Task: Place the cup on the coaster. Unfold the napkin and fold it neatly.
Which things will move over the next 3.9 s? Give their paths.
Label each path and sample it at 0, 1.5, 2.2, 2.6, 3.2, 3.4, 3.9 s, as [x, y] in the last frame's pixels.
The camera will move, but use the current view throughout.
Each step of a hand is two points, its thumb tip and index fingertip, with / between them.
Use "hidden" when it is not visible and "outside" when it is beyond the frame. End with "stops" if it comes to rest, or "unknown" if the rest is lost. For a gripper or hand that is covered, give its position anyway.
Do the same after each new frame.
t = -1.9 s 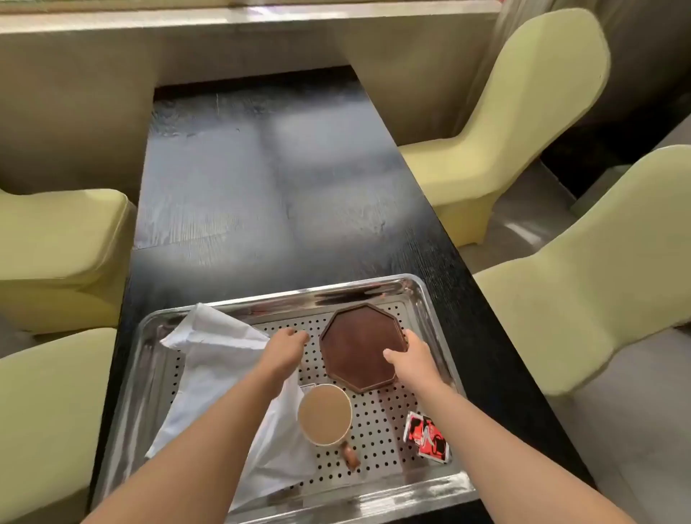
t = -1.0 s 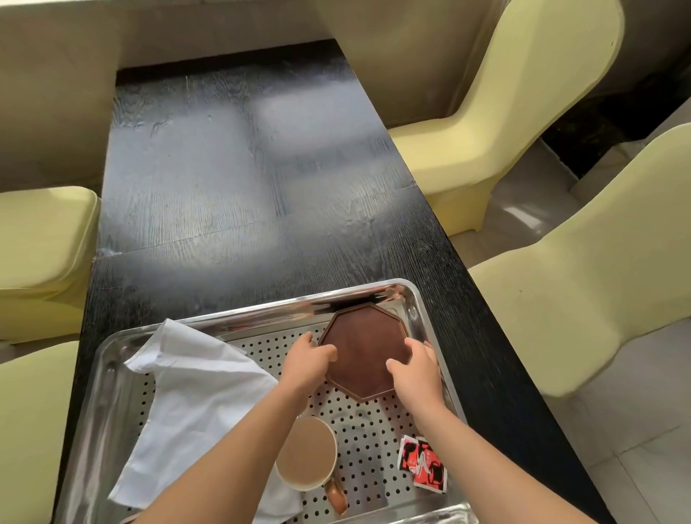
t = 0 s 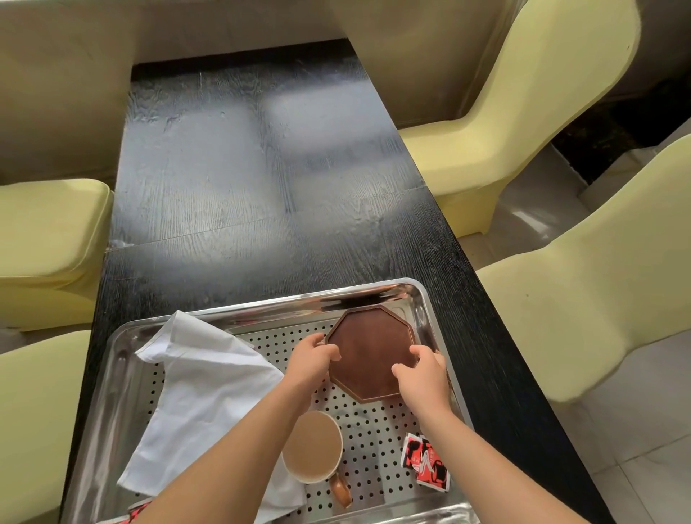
brown octagonal coaster: [373, 352] [335, 407] stops
cream cup with brown handle: [314, 448] [301, 465] [354, 376] [355, 377] [326, 410] stops
white cloth napkin: [205, 405] [205, 405] [205, 405] [205, 405] [205, 405] [212, 423] [226, 436]
left hand: [335, 357]/[322, 334] outside/[233, 493] outside/[232, 492] outside/[234, 490] outside/[232, 510] outside/[225, 518] outside
right hand: [398, 363]/[412, 343] [327, 482]/[334, 517] [377, 381]/[374, 400] [382, 376]/[379, 395] [275, 464]/[275, 446] [246, 468]/[260, 445] [257, 428]/[231, 424]

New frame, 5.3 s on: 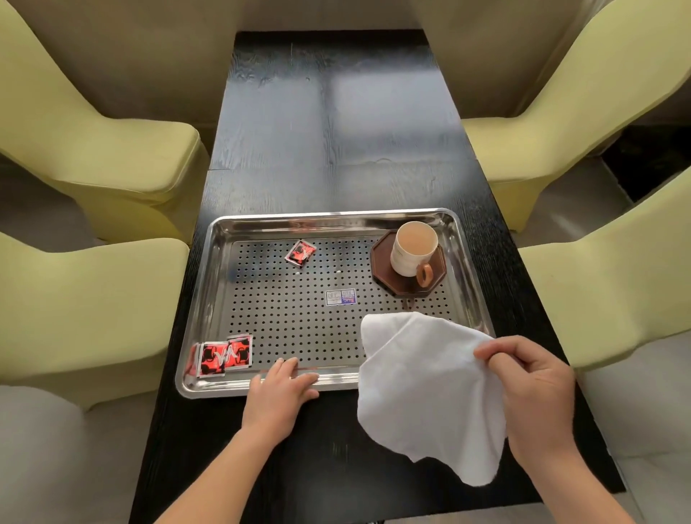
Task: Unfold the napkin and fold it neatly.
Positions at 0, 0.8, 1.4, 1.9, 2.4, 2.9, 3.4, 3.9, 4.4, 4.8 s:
white cloth napkin: [432, 391] [435, 402] [414, 387] [373, 410] [338, 392] [345, 399] [318, 387] [325, 418] [280, 394] [247, 355]
perforated steel tray: [337, 297] [340, 266] [339, 253] [345, 255] stops
left hand: [315, 389]/[316, 373] [320, 342]/[318, 334] [324, 325]/[320, 315] [296, 368]/[314, 389] [253, 382]/[260, 376] [257, 407]/[259, 401] [197, 351]/[225, 342] [266, 408]/[276, 393] [180, 390]/[207, 385] [141, 312]/[184, 311]
right hand: [484, 354]/[473, 356] [505, 409]/[490, 401] [487, 413]/[469, 407] [451, 398]/[434, 402] [420, 364]/[403, 374] [421, 389]/[427, 383] [442, 359]/[408, 364] [362, 399]/[349, 398] [418, 346]/[407, 342] [460, 285]/[454, 280]

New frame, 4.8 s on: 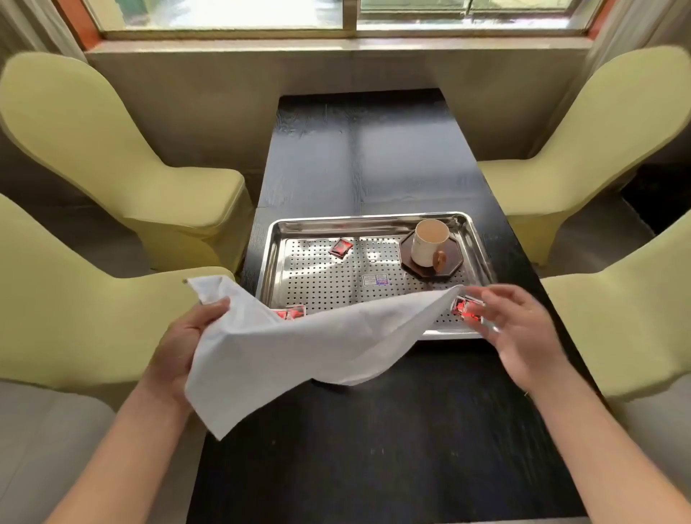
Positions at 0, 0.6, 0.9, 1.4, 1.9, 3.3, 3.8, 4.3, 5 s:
white cloth napkin: [308, 348] [287, 396] [284, 393] [296, 421] [335, 360] hidden hidden hidden [361, 416]
left hand: [236, 307]/[258, 312] [255, 395]/[271, 402] [239, 396]/[258, 400] [272, 489]/[273, 437] [236, 387]/[217, 344] unknown
right hand: [483, 293]/[477, 290] [387, 332]/[388, 346] [383, 349]/[386, 352] [405, 367]/[402, 364] [476, 305]/[473, 298] unknown

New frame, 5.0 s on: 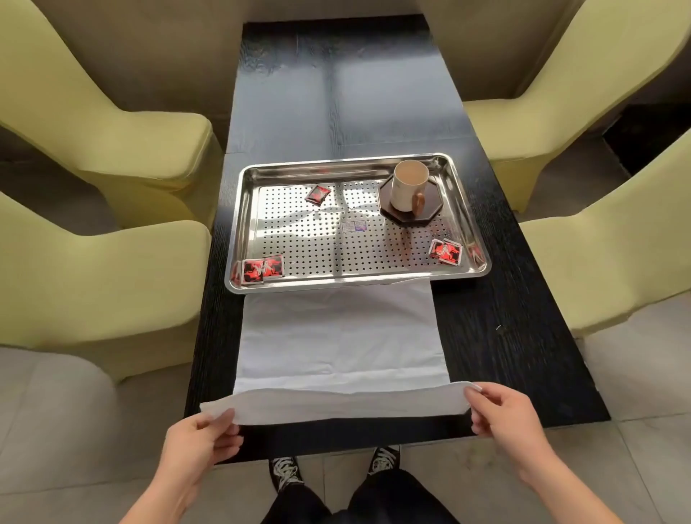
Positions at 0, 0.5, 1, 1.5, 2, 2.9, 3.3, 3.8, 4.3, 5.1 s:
white cloth napkin: [340, 354] [342, 365] [341, 375] [338, 354] [341, 352] [340, 352] [340, 352] [341, 353] [344, 354] [347, 356]
left hand: [234, 416]/[234, 424] [230, 393]/[237, 398] [230, 399]/[229, 421] [236, 343]/[237, 359] [242, 329]/[244, 336] [269, 386]/[247, 373] [254, 392]/[222, 377] [244, 400]/[239, 409] [247, 399]/[240, 405] [243, 413]/[239, 423]
right hand: [469, 393]/[460, 395] [453, 357]/[447, 365] [445, 349]/[442, 365] [424, 294]/[426, 308] [422, 294]/[424, 306] [378, 371]/[375, 360] [405, 360]/[403, 352] [375, 383]/[372, 378] [440, 367]/[436, 360] [402, 393]/[397, 387]

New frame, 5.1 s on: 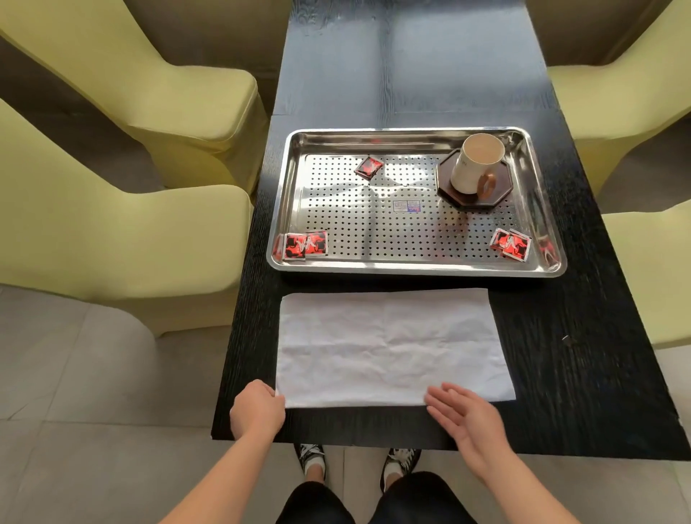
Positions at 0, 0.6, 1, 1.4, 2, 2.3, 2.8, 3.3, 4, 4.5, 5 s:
white cloth napkin: [391, 349] [395, 346] [423, 344] [424, 342] [448, 339] [446, 343] [447, 346] [442, 346] [446, 353] [441, 385] [450, 380]
left hand: [278, 393]/[274, 403] [291, 379]/[292, 380] [363, 365]/[363, 365] [424, 389]/[426, 380] [509, 395]/[504, 395] [500, 420]/[500, 416] [405, 382]/[393, 358] [405, 378]/[386, 373] [388, 391]/[384, 379] [367, 452]/[389, 426] [393, 403]/[405, 406]
right hand: [448, 396]/[442, 388] [397, 401]/[398, 379] [407, 357]/[397, 358] [408, 290]/[413, 302] [475, 286]/[479, 288] [480, 291]/[483, 295] [510, 332]/[508, 330] [490, 376]/[507, 365] [501, 393]/[510, 374] [514, 449]/[498, 428] [511, 407]/[505, 411]

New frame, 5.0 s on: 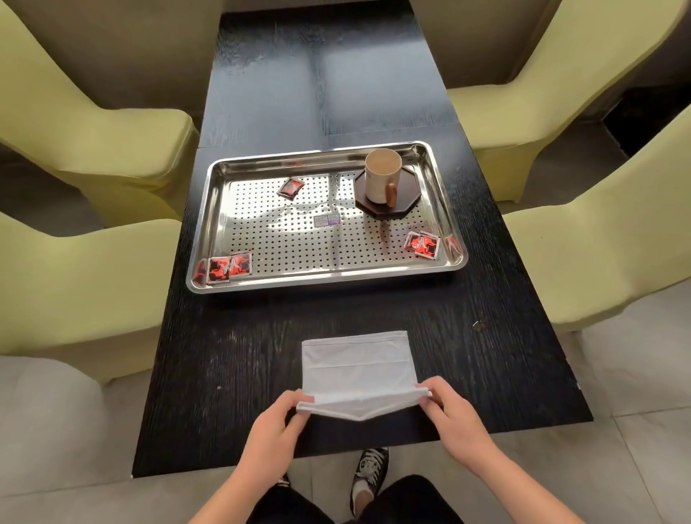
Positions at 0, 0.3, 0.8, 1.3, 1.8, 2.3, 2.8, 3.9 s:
left hand: [307, 408]/[317, 408] [306, 375]/[309, 376] [300, 390]/[305, 392] [297, 381]/[299, 387] [330, 388]/[325, 352] [346, 407]/[330, 362] [350, 445]/[335, 396] [313, 388]/[313, 399]
right hand: [421, 395]/[413, 399] [417, 365]/[415, 375] [409, 345]/[411, 356] [406, 343]/[407, 353] [380, 362]/[381, 341] [370, 386]/[383, 346] [338, 417]/[344, 366] [352, 405]/[357, 372]

